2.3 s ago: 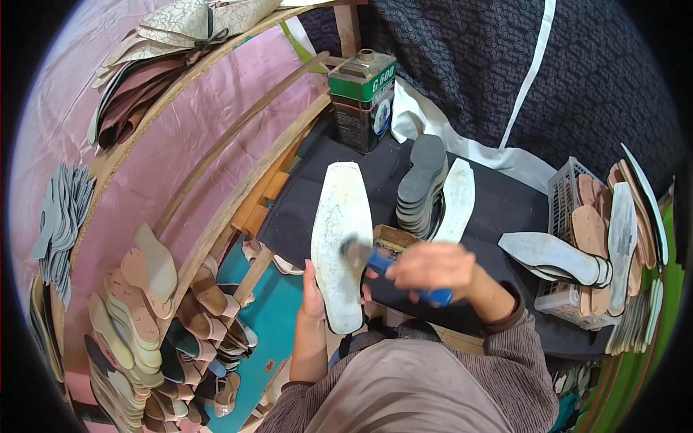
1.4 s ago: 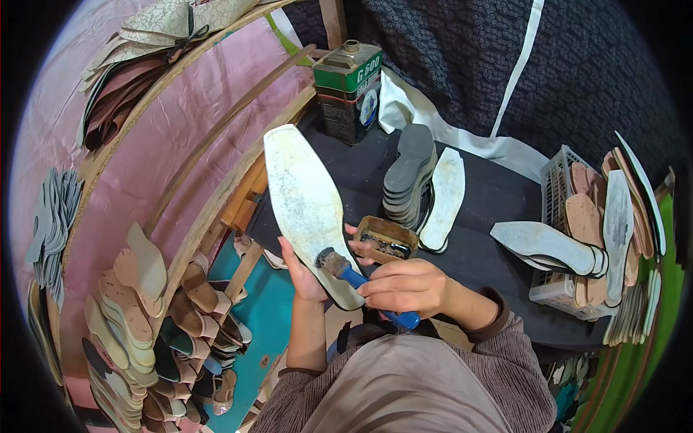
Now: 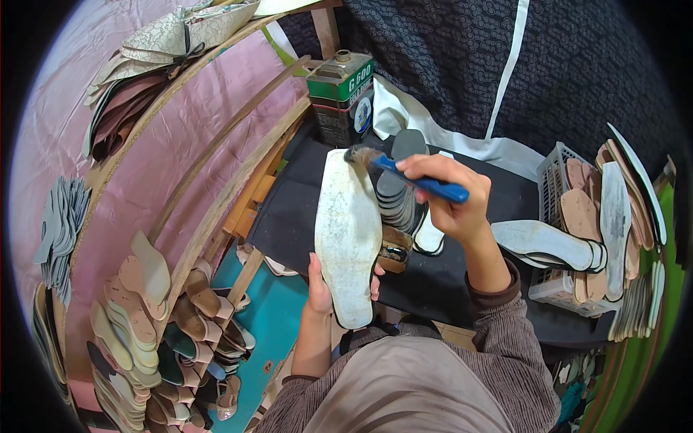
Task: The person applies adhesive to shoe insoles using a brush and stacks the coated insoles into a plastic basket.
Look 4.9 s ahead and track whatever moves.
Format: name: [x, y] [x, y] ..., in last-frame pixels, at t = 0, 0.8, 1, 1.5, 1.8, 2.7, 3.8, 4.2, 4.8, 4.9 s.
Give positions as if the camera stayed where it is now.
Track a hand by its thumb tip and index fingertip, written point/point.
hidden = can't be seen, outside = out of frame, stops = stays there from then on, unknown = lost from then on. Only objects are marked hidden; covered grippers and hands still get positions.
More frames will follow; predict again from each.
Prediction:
blue-handled glue brush: [398, 169] [383, 250] [394, 251] stops
white insole with black edge: [349, 236] [311, 230] [327, 229] [437, 230] [585, 205] [645, 177] stops
white insole with black edge: [431, 225] [431, 225] [431, 225] [431, 225] [431, 225] [431, 225] [431, 225] [431, 225] [451, 195] [452, 196]
left hand: [301, 251]/[368, 246] [278, 248]/[326, 219] [294, 244]/[336, 208] [425, 274]/[441, 213] [498, 296]/[499, 280] [513, 306]/[510, 310] [479, 314]/[484, 317] [409, 314]/[419, 317] [336, 273]/[347, 281] unknown
right hand: [426, 190]/[410, 176] [416, 271]/[393, 260] [429, 270]/[411, 252] [476, 307]/[490, 250] [589, 291]/[617, 257] [651, 211]/[657, 197] [601, 300]/[606, 289] [458, 262]/[457, 253] [427, 243]/[428, 225] [441, 232]/[442, 216]

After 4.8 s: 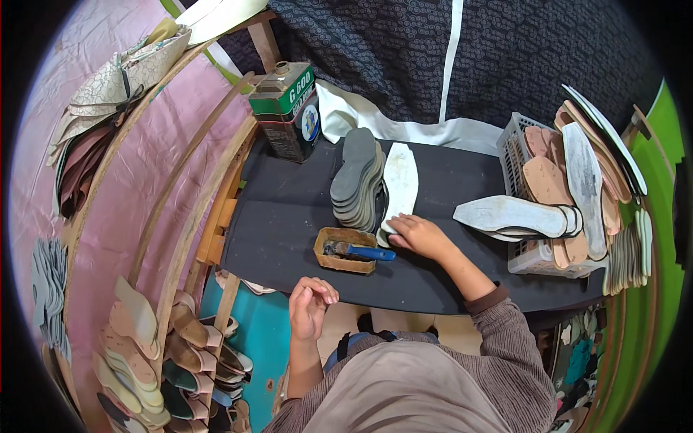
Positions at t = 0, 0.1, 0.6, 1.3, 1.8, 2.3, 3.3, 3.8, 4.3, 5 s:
blue-handled glue brush: [361, 251] [361, 251] [361, 251] [357, 253] [342, 248] [356, 248] [348, 265] [323, 269] [321, 259] [322, 271]
white insole with black edge: [401, 189] [403, 190] [324, 198] [245, 250] [244, 256] [249, 252] [294, 229] [320, 224] [324, 227] [318, 228]
right hand: [394, 237]/[391, 220] [405, 224]/[403, 209] [404, 268]/[388, 260] [376, 266]/[372, 245] [348, 253]/[343, 243] [369, 249]/[367, 240] [369, 300]/[368, 284] [349, 293]/[342, 290] [345, 289]/[337, 274] [351, 298]/[342, 285]

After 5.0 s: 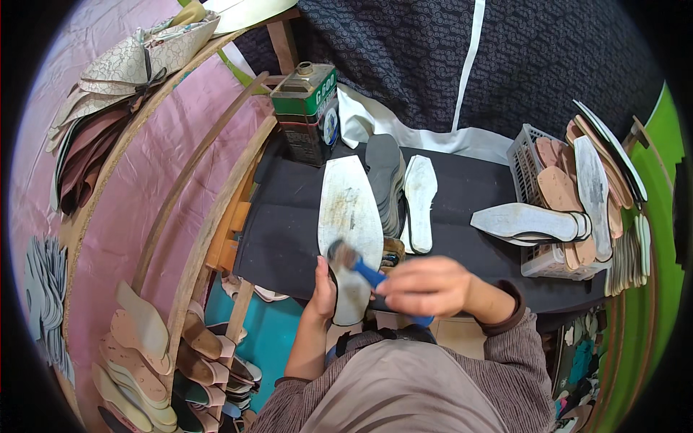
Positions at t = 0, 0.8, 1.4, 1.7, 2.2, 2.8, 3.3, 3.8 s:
blue-handled glue brush: [372, 277] [381, 286] [447, 251] [456, 282] [498, 257] [499, 308] [515, 296] [516, 277]
white insole with black edge: [351, 233] [342, 230] [357, 224] [365, 220] [387, 228] [374, 250] [388, 255] [415, 251]
left hand: [312, 253]/[366, 254] [306, 251]/[362, 245] [327, 246]/[386, 235] [343, 242]/[402, 224] [369, 255]/[415, 223] [365, 279]/[408, 233] [384, 282]/[422, 238] [410, 279]/[437, 245]
right hand: [404, 303]/[397, 291] [410, 308]/[402, 299] [456, 281]/[456, 271] [473, 300]/[472, 296] [505, 282]/[503, 270] [510, 307]/[506, 308] [522, 299]/[520, 298] [520, 284]/[521, 281]

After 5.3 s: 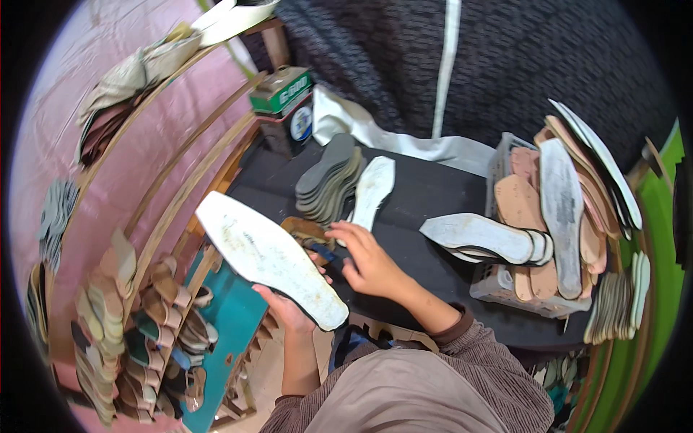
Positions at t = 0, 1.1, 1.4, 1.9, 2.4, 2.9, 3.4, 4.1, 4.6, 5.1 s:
blue-handled glue brush: [323, 250] [323, 250] [323, 250] [323, 250] [323, 250] [323, 250] [323, 250] [323, 250] [315, 248] [306, 238]
white insole with black edge: [271, 260] [621, 140] [604, 146] stops
white insole with black edge: [372, 192] [372, 192] [372, 192] [372, 192] [372, 192] [370, 198] [383, 184] [252, 236] [236, 252] [245, 252]
left hand: [250, 285]/[295, 248] [378, 241]/[396, 220] [372, 243]/[393, 229] [368, 245]/[392, 234] [345, 260]/[375, 264] [258, 272]/[290, 273] [250, 262]/[276, 264] [257, 250]/[256, 226] [240, 271]/[257, 252] [244, 272]/[264, 254]
right hand: [346, 263]/[332, 235] [626, 189]/[644, 176] [616, 187]/[632, 176] [611, 190]/[627, 177] [586, 275]/[596, 257] [353, 250]/[350, 223] [382, 223]/[383, 209] [331, 283]/[315, 264] [323, 258]/[315, 246] [319, 246]/[309, 236]

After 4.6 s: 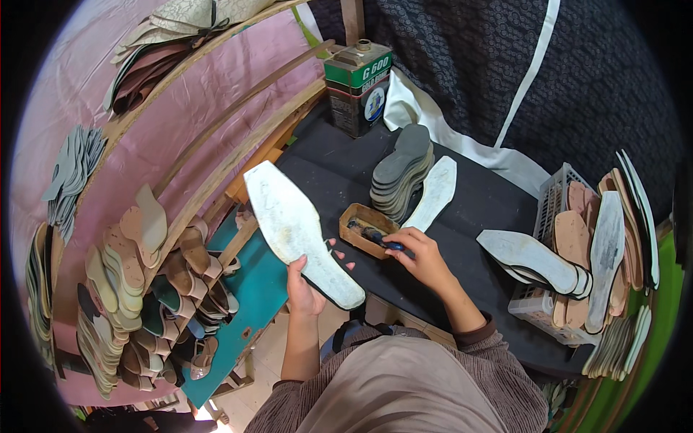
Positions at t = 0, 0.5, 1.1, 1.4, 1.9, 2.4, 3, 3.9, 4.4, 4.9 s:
blue-handled glue brush: [386, 241] [385, 232] [373, 207] [378, 199] [376, 206] [395, 194] [372, 266] [392, 243] [405, 218] [384, 245]
white insole with black edge: [298, 233] [307, 234] [336, 233] [340, 233] [343, 234] [355, 234] [352, 226] [342, 225] stops
left hand: [302, 256]/[320, 235] [307, 257]/[328, 239] [333, 259]/[342, 239] [337, 261]/[347, 239] [338, 262]/[347, 238] [349, 264]/[356, 238] [340, 258]/[343, 235] [307, 239]/[356, 232] [310, 237]/[362, 230] [306, 239]/[352, 226]
right hand: [390, 253]/[386, 240] [395, 243]/[390, 231] [386, 252]/[386, 234] [389, 241]/[388, 227] [391, 256]/[388, 239] [403, 250]/[403, 232] [406, 289]/[395, 281] [415, 275]/[409, 263] [419, 268]/[417, 250] [401, 288]/[396, 277]

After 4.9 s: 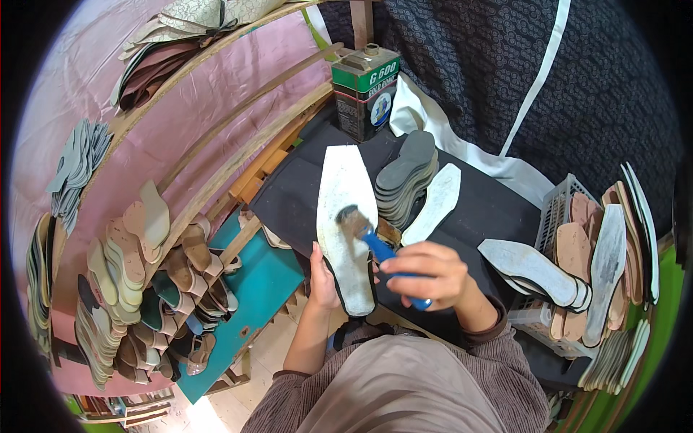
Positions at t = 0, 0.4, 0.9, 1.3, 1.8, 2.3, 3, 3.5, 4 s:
blue-handled glue brush: [382, 252] [377, 254] [394, 258] [395, 256] [373, 289] [369, 302] [386, 262] [386, 238] [378, 242]
white insole with black edge: [345, 229] [349, 230] [346, 225] [344, 220] [346, 220] [321, 206] [347, 221] [308, 229] [324, 216]
left hand: [306, 242]/[353, 231] [307, 241]/[348, 227] [310, 237]/[358, 227] [308, 233]/[358, 223] [314, 230]/[359, 221] [292, 218]/[339, 203] [313, 231]/[357, 220] [281, 244]/[326, 229] [294, 238]/[342, 216]
right hand: [398, 296]/[393, 285] [398, 290]/[390, 288] [416, 290]/[411, 279] [413, 290]/[406, 278] [401, 313]/[385, 306] [398, 318]/[381, 318] [419, 285]/[398, 279] [400, 243]/[386, 232] [405, 268]/[389, 256]

